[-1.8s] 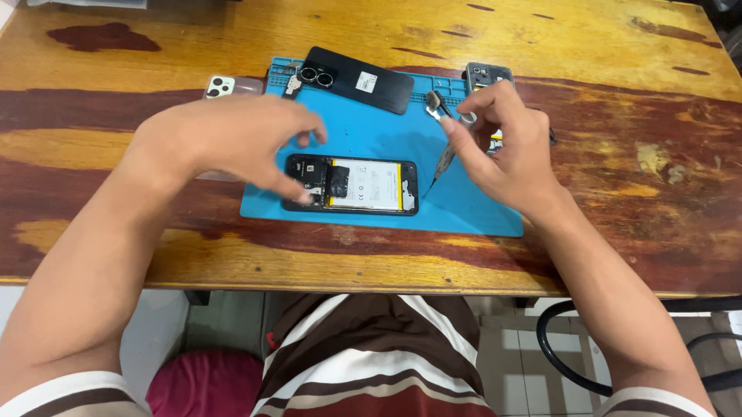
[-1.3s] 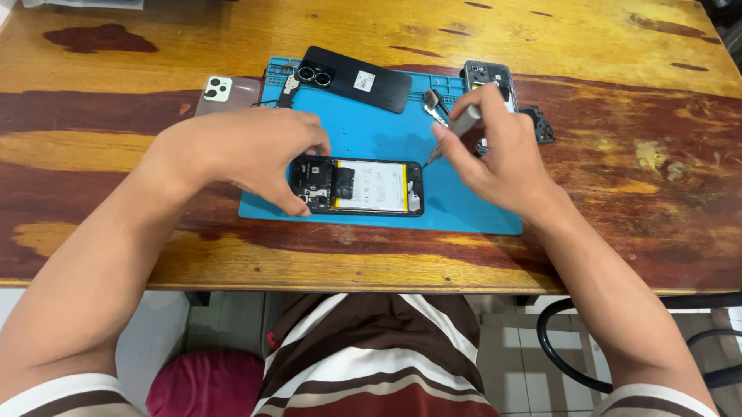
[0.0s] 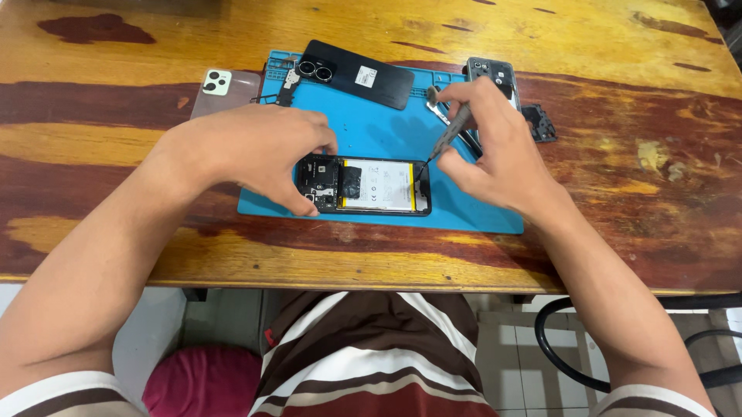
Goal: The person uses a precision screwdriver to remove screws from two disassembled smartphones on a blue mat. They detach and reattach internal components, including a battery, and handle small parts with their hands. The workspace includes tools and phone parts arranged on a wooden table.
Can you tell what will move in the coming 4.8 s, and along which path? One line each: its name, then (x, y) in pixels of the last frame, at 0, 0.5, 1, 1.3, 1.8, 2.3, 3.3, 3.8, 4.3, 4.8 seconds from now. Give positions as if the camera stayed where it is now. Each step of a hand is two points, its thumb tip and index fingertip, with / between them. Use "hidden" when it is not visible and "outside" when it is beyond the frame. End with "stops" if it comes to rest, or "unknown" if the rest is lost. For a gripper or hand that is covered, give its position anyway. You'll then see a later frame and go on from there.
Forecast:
opened black smartphone with exposed battery: (364, 185) (381, 190) (413, 195) (411, 194) (411, 195) (409, 195) stops
gray precision screwdriver: (446, 137) (451, 123) (415, 142) (422, 143) (415, 160) (413, 153) (406, 151) (405, 151) (409, 161) (422, 149)
left hand: (306, 211)/(329, 153) (326, 218)/(345, 158) (363, 227)/(379, 156) (364, 226)/(379, 152) (341, 229)/(347, 161) (344, 229)/(351, 159) (371, 235)/(349, 177) (378, 216)/(386, 161) (366, 198)/(370, 185) (385, 191)/(380, 180)
right hand: (439, 141)/(446, 98) (440, 122)/(466, 77) (420, 142)/(448, 113) (424, 148)/(452, 119) (415, 160)/(441, 137) (393, 168)/(423, 130) (406, 171)/(417, 130) (401, 163)/(418, 131) (423, 138)/(443, 135) (445, 131)/(464, 122)

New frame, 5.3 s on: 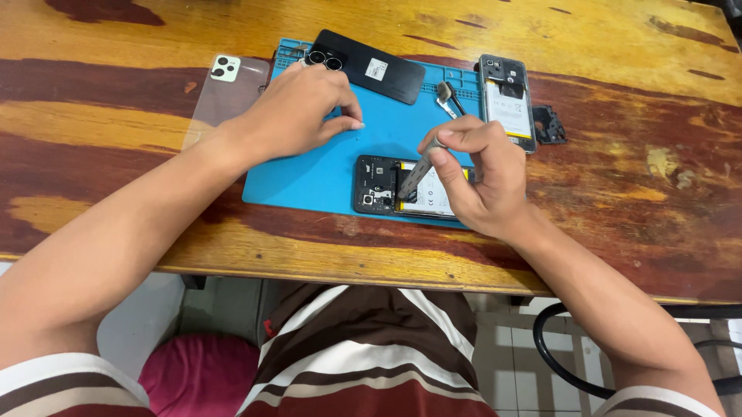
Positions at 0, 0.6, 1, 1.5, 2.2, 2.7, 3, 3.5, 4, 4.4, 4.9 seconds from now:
gray precision screwdriver: (416, 173) (416, 178) (411, 173) (417, 180) (416, 184) (446, 158) (455, 145) (397, 170) (397, 171) (401, 169) (393, 175)
left hand: (355, 129)/(353, 123) (362, 118)/(359, 113) (394, 132)/(401, 136) (395, 160)/(412, 156) (397, 173)/(369, 168) (408, 203)/(401, 188) (374, 130)/(374, 121) (372, 112)/(373, 100) (391, 144)/(384, 131) (389, 197)/(388, 176) (380, 216)/(380, 182)
right hand: (433, 151)/(451, 144) (417, 167)/(448, 158) (408, 182)/(425, 147) (427, 160)/(445, 159) (422, 162)/(447, 167) (473, 138)/(498, 135) (489, 123)/(513, 122) (424, 158)/(444, 154) (419, 156)/(439, 158) (417, 156)/(438, 157) (407, 168)/(431, 171)

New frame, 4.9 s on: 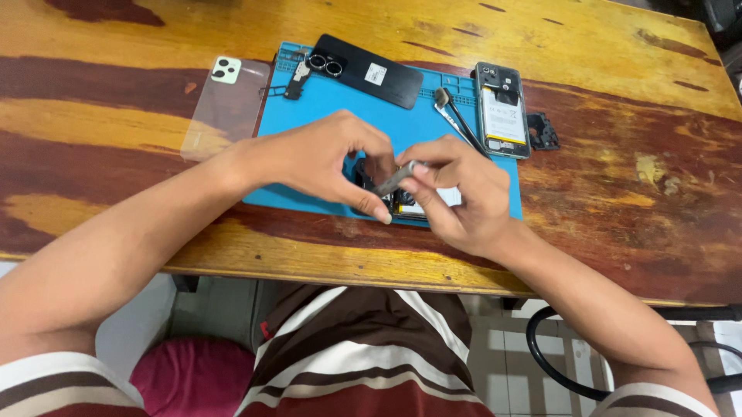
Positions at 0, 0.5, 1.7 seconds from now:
gray precision screwdriver: (392, 183) (365, 185) (377, 174)
left hand: (379, 222)/(378, 190) (357, 193)/(361, 180) (379, 189)/(346, 161)
right hand: (405, 176)/(429, 179) (367, 174)/(384, 169) (384, 164)/(399, 170)

